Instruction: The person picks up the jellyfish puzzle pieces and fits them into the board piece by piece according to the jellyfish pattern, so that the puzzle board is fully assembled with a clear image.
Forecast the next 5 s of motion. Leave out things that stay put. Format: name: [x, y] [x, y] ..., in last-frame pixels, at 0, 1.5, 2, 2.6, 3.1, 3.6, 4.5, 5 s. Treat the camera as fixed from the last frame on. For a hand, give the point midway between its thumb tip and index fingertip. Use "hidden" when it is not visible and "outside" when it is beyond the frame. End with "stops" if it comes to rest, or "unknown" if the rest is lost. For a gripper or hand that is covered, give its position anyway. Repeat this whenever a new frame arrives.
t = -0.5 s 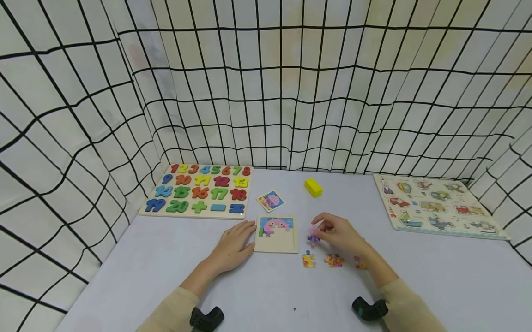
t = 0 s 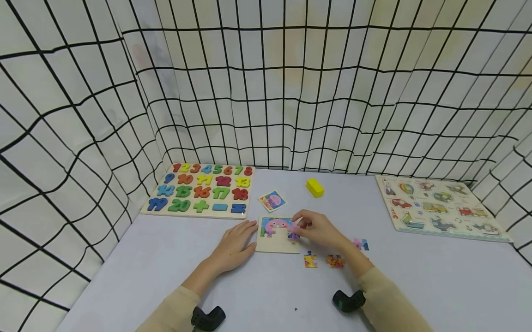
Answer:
pink jellyfish tentacle puzzle piece: [293, 233] [279, 232] stops
right hand: [283, 226] [266, 225] [267, 225] [272, 224] [298, 224] [326, 228] [346, 244] [345, 242]

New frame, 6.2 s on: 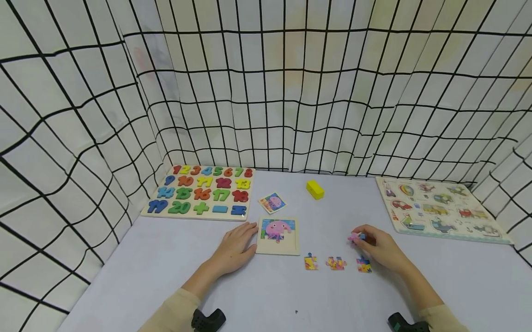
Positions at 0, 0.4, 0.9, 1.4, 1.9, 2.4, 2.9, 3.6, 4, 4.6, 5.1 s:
pink and blue edge puzzle piece: [357, 238] [343, 230] [324, 226] [304, 227] [291, 229] [289, 230] [289, 231] [290, 233] stops
right hand: [342, 237] [329, 230] [309, 224] [289, 226] [277, 228] [274, 230] [274, 232] [274, 233] [275, 232] [283, 233] [292, 245]

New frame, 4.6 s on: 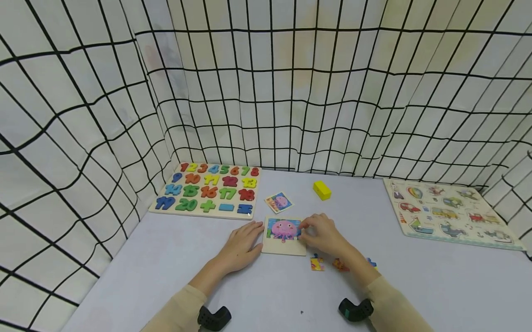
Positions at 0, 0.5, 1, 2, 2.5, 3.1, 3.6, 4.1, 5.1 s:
yellow and orange corner puzzle piece: [317, 264] [317, 264] [316, 262] [317, 263] [317, 261] [315, 253] [299, 238] [283, 237] [272, 242]
right hand: [289, 233] [297, 245] [300, 260] [304, 260] [304, 256] [300, 245] [284, 232] [269, 230] [258, 237]

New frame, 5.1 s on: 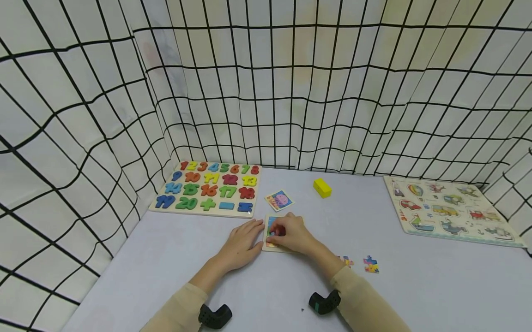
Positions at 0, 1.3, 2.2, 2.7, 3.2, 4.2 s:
right hand: [259, 236] [261, 239] [262, 238] [260, 237] [258, 238] [272, 240]

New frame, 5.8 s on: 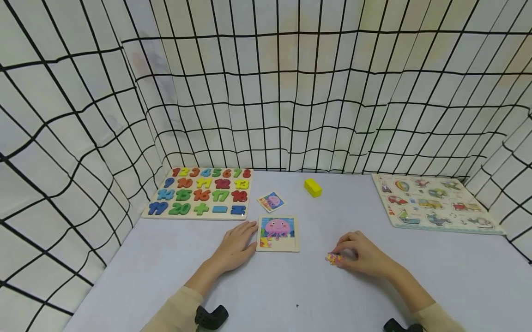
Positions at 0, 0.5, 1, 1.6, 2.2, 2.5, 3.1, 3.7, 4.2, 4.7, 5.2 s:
orange and pink edge puzzle piece: [334, 259] [335, 259] [332, 255] [310, 238] [288, 239] [279, 239] [276, 242] stops
right hand: [324, 258] [326, 257] [325, 250] [301, 235] [278, 234] [271, 234] [267, 238] [266, 240] [266, 242] [265, 242] [276, 239]

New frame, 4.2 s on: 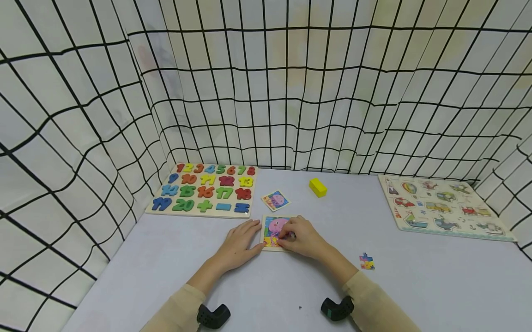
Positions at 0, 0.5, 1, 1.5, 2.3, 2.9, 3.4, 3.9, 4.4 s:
right hand: [269, 241] [269, 241] [280, 238] [302, 237] [336, 249] [350, 260] [352, 261] [352, 256] [348, 254]

